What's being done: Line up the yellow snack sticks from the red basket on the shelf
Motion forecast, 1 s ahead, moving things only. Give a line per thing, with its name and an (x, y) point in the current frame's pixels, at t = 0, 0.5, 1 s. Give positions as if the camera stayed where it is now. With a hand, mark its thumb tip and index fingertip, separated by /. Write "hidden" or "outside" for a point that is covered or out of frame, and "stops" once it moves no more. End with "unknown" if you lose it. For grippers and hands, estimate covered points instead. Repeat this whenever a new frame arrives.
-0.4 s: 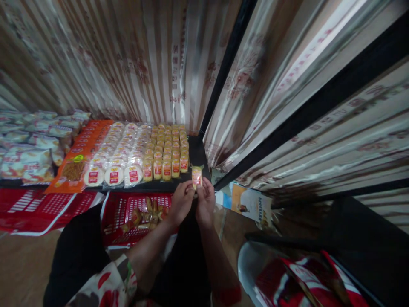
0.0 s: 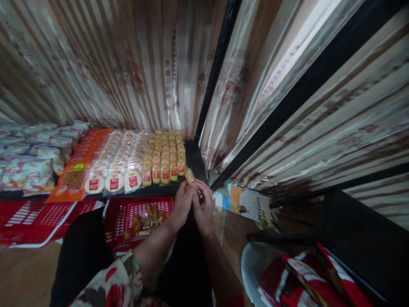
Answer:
left hand: (195, 184)/(195, 182) (200, 184)/(203, 184) (192, 179)/(197, 180)
right hand: (195, 191)/(196, 184) (204, 189)/(203, 182) (194, 187)/(196, 178)

